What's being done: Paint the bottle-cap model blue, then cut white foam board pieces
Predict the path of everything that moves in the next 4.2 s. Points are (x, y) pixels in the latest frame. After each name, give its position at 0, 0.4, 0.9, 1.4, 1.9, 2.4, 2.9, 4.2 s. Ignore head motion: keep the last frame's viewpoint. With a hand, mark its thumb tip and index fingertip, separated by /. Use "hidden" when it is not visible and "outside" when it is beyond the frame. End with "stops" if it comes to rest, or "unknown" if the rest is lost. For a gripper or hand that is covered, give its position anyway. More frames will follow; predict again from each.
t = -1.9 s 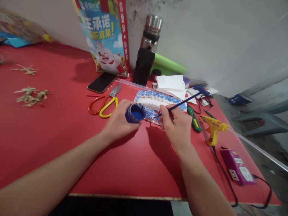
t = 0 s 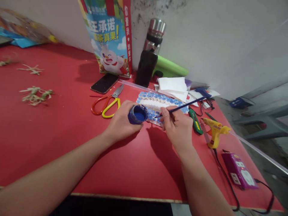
small jar of blue paint: (138, 115) (138, 115) (138, 114) (138, 115) (138, 115) (140, 118) stops
long blue paintbrush: (180, 107) (181, 107) (178, 108) (177, 107) (185, 107) (203, 113) (183, 114) (185, 107)
left hand: (141, 122)/(140, 112) (141, 122)/(140, 111) (140, 122)/(141, 112) (141, 122)/(140, 112) (141, 123)/(141, 112) (142, 125)/(144, 115) stops
right hand: (163, 109)/(162, 115) (163, 109)/(163, 115) (162, 109)/(162, 115) (162, 109)/(162, 116) (166, 108)/(165, 114) (176, 109)/(170, 116) (161, 114)/(157, 118) (168, 107)/(166, 114)

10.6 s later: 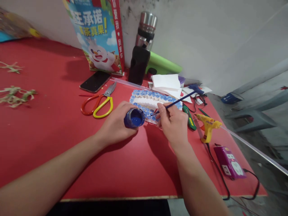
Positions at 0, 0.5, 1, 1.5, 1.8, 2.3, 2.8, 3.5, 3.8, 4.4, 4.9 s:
long blue paintbrush: (173, 104) (172, 103) (173, 104) (173, 103) (171, 104) (172, 104) (171, 104) (169, 104) (173, 103) (173, 101) (179, 104)

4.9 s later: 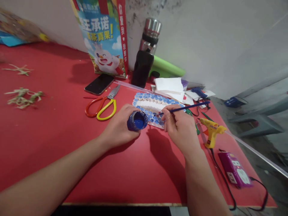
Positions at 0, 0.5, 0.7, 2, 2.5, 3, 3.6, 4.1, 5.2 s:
long blue paintbrush: (184, 109) (176, 110) (175, 110) (176, 109) (175, 109) (176, 109) (177, 108) (177, 108) (180, 108)

